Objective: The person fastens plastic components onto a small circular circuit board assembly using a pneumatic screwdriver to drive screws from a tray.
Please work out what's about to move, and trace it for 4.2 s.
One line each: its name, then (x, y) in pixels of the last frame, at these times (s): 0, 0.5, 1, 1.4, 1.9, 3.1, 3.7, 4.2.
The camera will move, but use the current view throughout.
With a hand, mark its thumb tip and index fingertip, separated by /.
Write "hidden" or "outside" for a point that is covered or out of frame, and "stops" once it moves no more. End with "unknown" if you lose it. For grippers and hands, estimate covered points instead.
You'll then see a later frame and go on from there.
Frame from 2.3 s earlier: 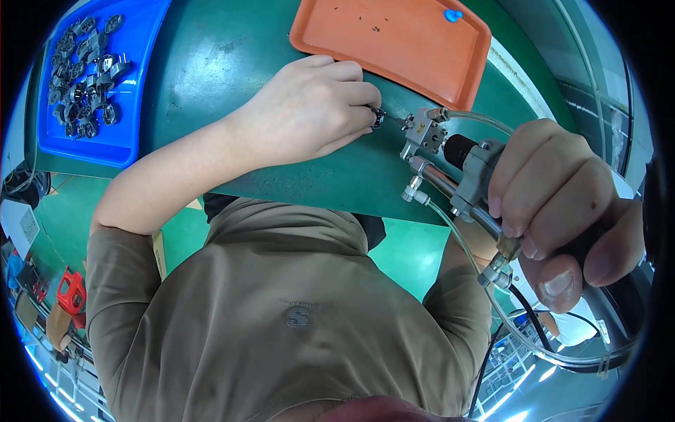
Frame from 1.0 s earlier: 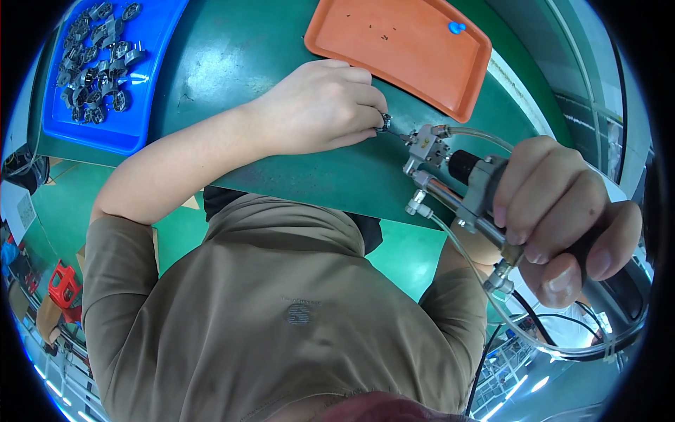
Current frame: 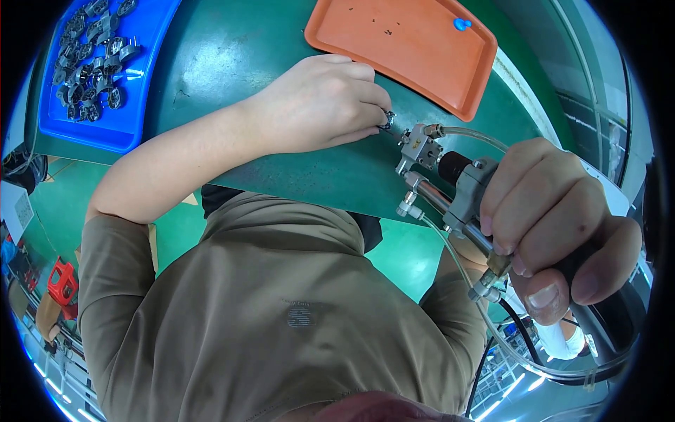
pneumatic screwdriver: (481, 190) (514, 251) (563, 282) (588, 296) (585, 284) (541, 229) (525, 242) (529, 226)
small circular circuit board assembly: (387, 120) (386, 124) (127, 32) hidden hidden hidden hidden hidden
left hand: (368, 129)/(374, 117) (371, 139)/(364, 129) (131, 29)/(127, 20) unknown
right hand: (516, 307)/(577, 301) (516, 261)/(562, 254) (560, 333)/(599, 315) (555, 314)/(593, 293) (543, 271)/(590, 266) (572, 324)/(607, 325) (536, 348)/(582, 354) (551, 330)/(592, 341)

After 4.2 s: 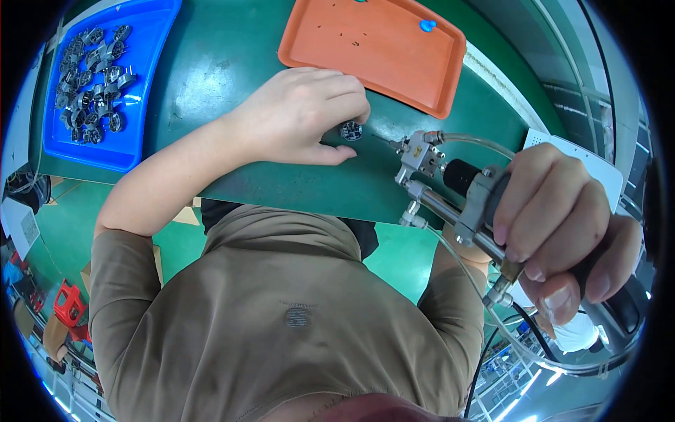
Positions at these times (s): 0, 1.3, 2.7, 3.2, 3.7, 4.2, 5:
pneumatic screwdriver: (490, 200) (446, 165) (433, 181) (469, 232) (533, 238) (553, 260) (558, 267)
small circular circuit board assembly: (350, 130) (359, 129) (363, 132) (366, 136) (140, 56) hidden hidden
left hand: (345, 142)/(354, 118) (347, 136)/(346, 130) (345, 141)/(351, 131) (352, 149)/(346, 141) (141, 69)/(137, 60) unknown
right hand: (535, 306)/(582, 310) (469, 222)/(534, 214) (488, 271)/(547, 264) (445, 259)/(508, 250) (545, 293)/(584, 280) (514, 292)/(574, 279) (533, 274)/(580, 257)

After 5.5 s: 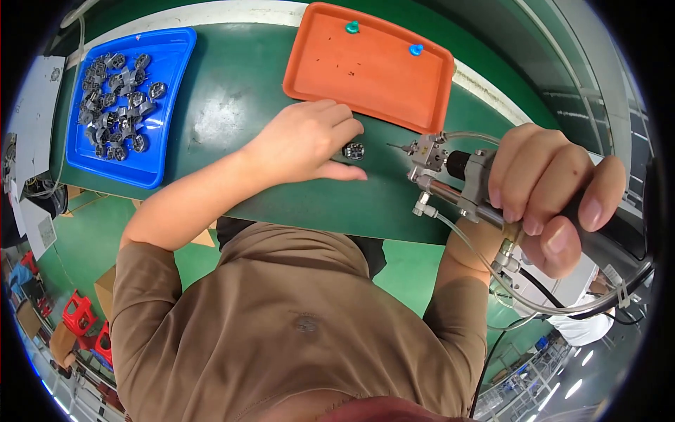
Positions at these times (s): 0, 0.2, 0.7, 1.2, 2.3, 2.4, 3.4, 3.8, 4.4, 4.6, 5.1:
pneumatic screwdriver: (490, 181) (470, 183) (443, 176) (435, 174) (414, 168) (416, 174) (461, 183) (418, 189) (419, 190) (471, 243) (496, 224)
small circular circuit board assembly: (353, 151) (355, 157) (362, 151) (363, 152) (361, 151) (364, 154) (366, 152) (363, 152) (368, 154) (364, 160) hidden
left hand: (352, 166)/(343, 139) (347, 172)/(348, 149) (345, 162)/(352, 153) (347, 164)/(351, 154) (348, 162)/(352, 152) (349, 163)/(353, 153) (350, 160)/(355, 151) (347, 162)/(355, 152) (350, 162)/(349, 156) (350, 169)/(349, 160) (130, 102)/(122, 93)
right hand: (547, 241)/(591, 211) (527, 247)/(569, 222) (496, 240)/(542, 218) (488, 236)/(532, 220) (471, 243)/(508, 227) (470, 237)/(510, 220) (538, 251)/(570, 228) (488, 263)/(526, 246) (437, 248)/(490, 220) (471, 273)/(525, 249) (521, 291)/(568, 265)

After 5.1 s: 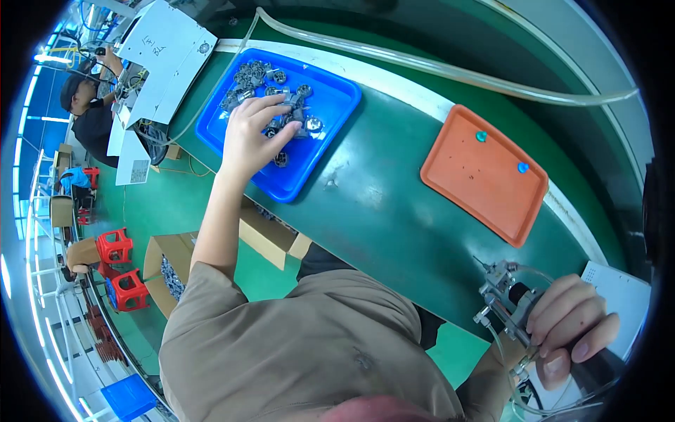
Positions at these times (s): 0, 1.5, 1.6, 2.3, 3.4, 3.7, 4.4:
pneumatic screwdriver: (536, 314) (553, 328) (553, 329) (543, 288) (514, 269) (509, 261) (534, 296)
small circular circuit board assembly: hidden (297, 20) (293, 20) (459, 233) (463, 244) stops
left hand: (295, 122)/(290, 110) (289, 28)/(292, 22) (293, 29)/(295, 24) (443, 241)/(458, 237) (449, 247)/(456, 241) stops
right hand: (538, 365)/(574, 351) (523, 347)/(559, 332) (520, 343)/(556, 330) (573, 321)/(599, 304) (536, 319)/(562, 301) (528, 310)/(551, 288) (555, 355)/(580, 341)

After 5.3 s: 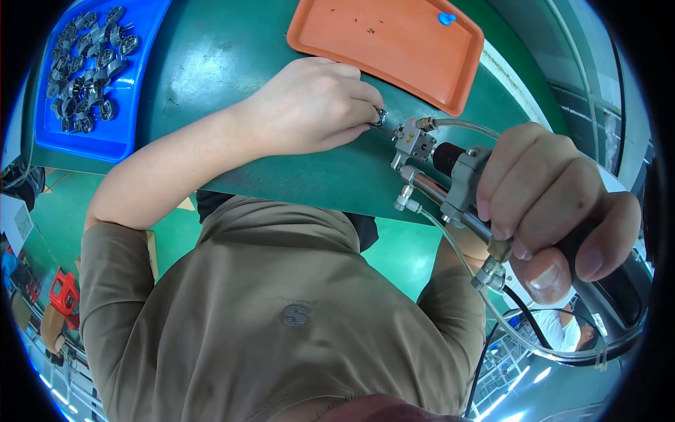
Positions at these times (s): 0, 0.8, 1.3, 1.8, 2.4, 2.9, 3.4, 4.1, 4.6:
pneumatic screwdriver: (475, 181) (541, 279) (552, 251) (537, 259) (511, 238) (507, 239) (508, 234) (514, 231) (536, 272)
blue plastic tray: (97, 74) (97, 74) (97, 74) (117, 64) (104, 154) (141, 192) (162, 148) (107, 229) (126, 83)
pile of grey circular assemblies: (90, 72) (90, 72) (90, 72) (100, 61) (93, 147) (131, 203) hidden hidden hidden
left hand: (355, 127)/(364, 118) (354, 129)/(354, 119) (80, 75)/(71, 67) (70, 138)/(56, 144) (75, 219)/(76, 215) (136, 233)/(135, 229) (149, 162)/(153, 160) (107, 274)/(104, 261) (61, 147)/(68, 135)
right hand: (526, 288)/(585, 277) (550, 329)/(582, 315) (561, 311)/(600, 287) (531, 300)/(601, 293) (564, 288)/(600, 261) (573, 283)/(600, 273) (571, 278)/(600, 267) (568, 280)/(599, 253) (548, 308)/(591, 276)

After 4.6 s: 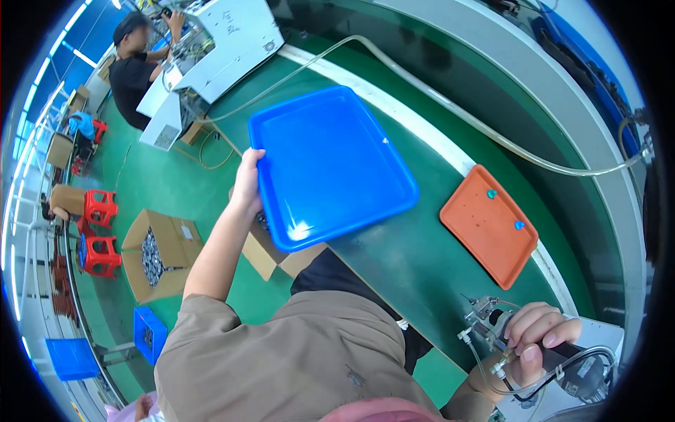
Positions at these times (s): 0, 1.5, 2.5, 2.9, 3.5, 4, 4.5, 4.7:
pneumatic screwdriver: (517, 332) (526, 315) (513, 294) (504, 288) (499, 281) (519, 303) (511, 295) (508, 305)
blue plastic tray: (331, 167) (346, 129) stops
small circular circuit board assembly: hidden (353, 31) (451, 278) (455, 277) (456, 275) (455, 275) (456, 278) hidden
left hand: (262, 151)/(268, 149) (360, 41)/(358, 32) (436, 283)/(448, 275) (442, 279)/(448, 274) (444, 277)/(447, 273) (443, 276)/(448, 273) (445, 281)/(451, 275) (452, 292)/(462, 283)
right hand: (524, 352)/(551, 338) (520, 349)/(551, 336) (529, 334)/(551, 317) (525, 331)/(545, 307) (520, 312)/(539, 300) (551, 333)/(574, 309) (538, 327)/(556, 307) (529, 344)/(550, 326)

